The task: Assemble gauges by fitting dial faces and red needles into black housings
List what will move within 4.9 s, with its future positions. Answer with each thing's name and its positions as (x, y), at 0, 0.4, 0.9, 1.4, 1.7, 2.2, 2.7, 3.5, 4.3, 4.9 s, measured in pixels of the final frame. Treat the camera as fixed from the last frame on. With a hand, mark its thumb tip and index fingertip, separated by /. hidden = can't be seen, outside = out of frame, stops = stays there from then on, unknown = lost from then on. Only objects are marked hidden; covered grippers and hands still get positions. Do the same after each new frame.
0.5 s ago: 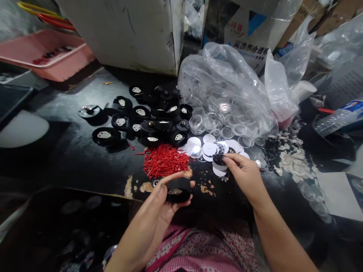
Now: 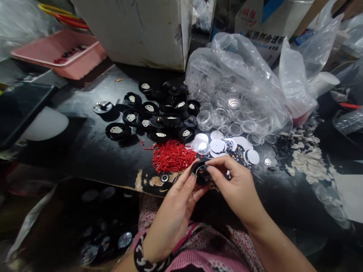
black gauge housing: (201, 173) (203, 176) (193, 183) (180, 177) (183, 173) (194, 172) (194, 180) (198, 174) (192, 168) (203, 180)
black printed dial face: (203, 173) (205, 178) (195, 184) (181, 177) (185, 172) (197, 173) hidden hidden (192, 169) hidden
red gauge needle: hidden hidden hidden hidden (200, 172) (199, 177) (199, 176) (199, 174) (191, 166) hidden
clear plastic gauge cover: hidden hidden hidden hidden hidden hidden hidden hidden (193, 168) (204, 182)
left hand: (195, 172)/(200, 163) (198, 180)/(200, 166) (196, 184)/(194, 173) (180, 174)/(181, 167) (180, 171)/(186, 164) (197, 176)/(198, 163) (195, 186)/(196, 171) (196, 177)/(198, 165) (188, 166)/(196, 162) (209, 179)/(211, 167)
right hand: (214, 166)/(210, 166) (208, 170)/(215, 175) (205, 177)/(203, 173) (203, 159)/(205, 164) (201, 174)/(204, 177) (204, 176)/(204, 182) (204, 183)/(207, 194) (207, 173)/(206, 178) (198, 178)/(191, 164) (207, 156)/(207, 172)

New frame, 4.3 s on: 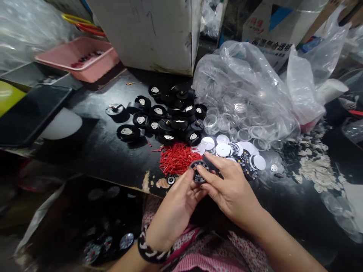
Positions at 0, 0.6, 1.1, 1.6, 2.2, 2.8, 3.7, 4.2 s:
black gauge housing: (199, 172) (209, 184) hidden hidden hidden hidden hidden hidden
black gauge housing: (128, 133) (128, 133) (128, 133) (125, 142) (192, 177) (207, 180) (179, 183) (185, 177)
black printed dial face: hidden hidden hidden hidden (213, 183) (209, 182) (179, 184) (185, 177)
clear plastic gauge cover: (200, 171) (210, 185) hidden hidden hidden hidden hidden hidden
left hand: (195, 169)/(202, 166) (215, 182)/(217, 171) (91, 215)/(92, 196) (134, 139)/(125, 131) (180, 171)/(194, 167) (202, 185)/(204, 171) (177, 182)/(178, 176) (182, 176)/(188, 169)
right hand: (205, 181)/(198, 167) (214, 159)/(213, 175) unknown

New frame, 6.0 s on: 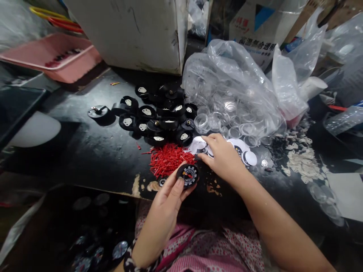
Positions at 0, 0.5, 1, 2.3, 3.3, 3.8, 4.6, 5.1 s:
black gauge housing: (188, 176) (193, 174) (200, 184) hidden hidden hidden hidden hidden
black gauge housing: (128, 122) (128, 122) (128, 122) (128, 122) (169, 174) (184, 171) (202, 179) (176, 185)
black printed dial face: hidden hidden hidden hidden (223, 151) (204, 174) (204, 180) (178, 186)
clear plastic gauge cover: (200, 144) (197, 158) (199, 186) hidden hidden hidden hidden hidden
left hand: (180, 177)/(184, 165) (183, 173)/(192, 168) (202, 187)/(202, 168) (115, 227)/(112, 206) (161, 170)/(169, 161) (172, 164)/(190, 160) (198, 184)/(198, 169) (179, 189)/(177, 177)
right hand: (200, 155)/(201, 143) (205, 160)/(199, 155) (201, 162)/(204, 178) (200, 174)/(198, 183) (221, 154)/(222, 142) (205, 177)/(202, 168) (207, 174)/(209, 170) (197, 172)/(194, 174)

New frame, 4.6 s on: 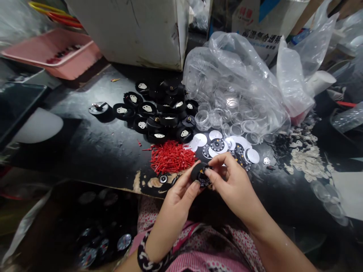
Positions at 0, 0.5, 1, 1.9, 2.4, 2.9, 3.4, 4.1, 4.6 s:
black gauge housing: (202, 175) (176, 181) (176, 171) (190, 172) (190, 171) (196, 171) (196, 170) (203, 180) (119, 214)
black printed dial face: (204, 177) (178, 183) (176, 172) (192, 173) (191, 172) (194, 171) (197, 170) hidden hidden
red gauge needle: hidden (194, 164) (189, 166) (195, 176) (192, 173) (194, 171) (196, 169) hidden hidden
clear plastic gauge cover: hidden hidden hidden hidden hidden hidden (235, 131) (205, 182) hidden
left hand: (198, 181)/(198, 166) (179, 185)/(177, 173) (172, 171)/(172, 162) (193, 176)/(193, 165) (192, 177)/(192, 162) (198, 177)/(196, 161) (187, 166)/(195, 160) (208, 185)/(210, 169) (113, 222)/(108, 198)
right hand: (208, 170)/(210, 167) (197, 168)/(194, 171) (191, 167)/(193, 170) (200, 175)/(201, 183) (199, 178)/(198, 178) (207, 169)/(206, 173) (235, 136)/(230, 128) (206, 159)/(210, 177) (201, 167)/(201, 177)

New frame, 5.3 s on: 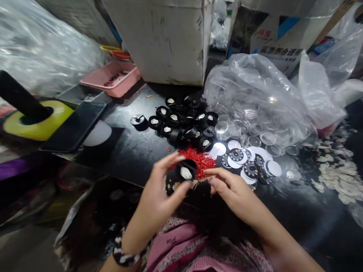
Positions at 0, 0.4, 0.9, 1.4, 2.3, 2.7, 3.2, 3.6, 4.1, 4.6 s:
black gauge housing: (186, 171) (205, 179) (204, 181) (219, 180) (201, 189) (201, 179) (202, 183) (213, 178) (214, 182) (212, 179)
black printed dial face: hidden hidden (233, 156) (220, 181) (201, 190) (202, 178) (203, 184) (215, 179) (216, 184) (213, 180)
red gauge needle: hidden hidden hidden hidden hidden (213, 174) (216, 183) stops
left hand: (184, 178)/(174, 153) (197, 178)/(202, 173) (194, 174)/(206, 171) (213, 181)/(216, 171) (204, 192)/(201, 181) (199, 178)/(203, 173) (201, 182)/(201, 170) (216, 182)/(214, 171) (216, 187)/(214, 178) (215, 185)/(214, 172)
right hand: (207, 179)/(202, 178) (223, 162)/(226, 166) (236, 158)/(233, 148) (225, 175)/(219, 171) (217, 173)/(215, 175) (215, 175)/(217, 180) (218, 182)/(219, 186) (221, 183)/(219, 187) (222, 187)/(225, 197) (223, 187)/(221, 187)

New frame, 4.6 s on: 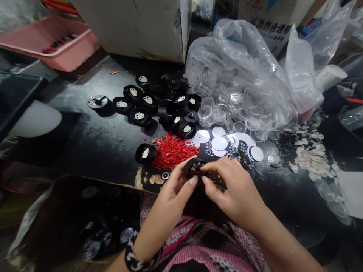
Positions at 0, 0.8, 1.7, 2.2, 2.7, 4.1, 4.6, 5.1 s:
black gauge housing: (195, 168) (202, 167) (210, 179) (210, 178) (204, 173) (205, 185) (200, 234) (79, 271)
black printed dial face: (196, 169) (203, 168) (208, 176) (211, 180) (206, 175) (207, 186) hidden hidden
red gauge needle: (197, 173) (203, 168) (208, 175) (211, 179) (206, 173) hidden hidden hidden
clear plastic gauge cover: hidden (233, 126) (212, 180) (211, 180) (206, 175) (207, 186) hidden hidden
left hand: (198, 175)/(198, 160) (195, 169)/(196, 157) (217, 184)/(218, 164) (217, 183)/(216, 163) (205, 172)/(210, 160) (202, 182)/(210, 171) (201, 246)/(205, 207) (110, 243)/(132, 245)
right hand: (206, 176)/(204, 176) (234, 127)/(233, 121) (214, 154)/(219, 174) (214, 152)/(215, 170) (209, 168)/(199, 156) (213, 170)/(210, 181) (221, 253)/(211, 222) (234, 237)/(215, 224)

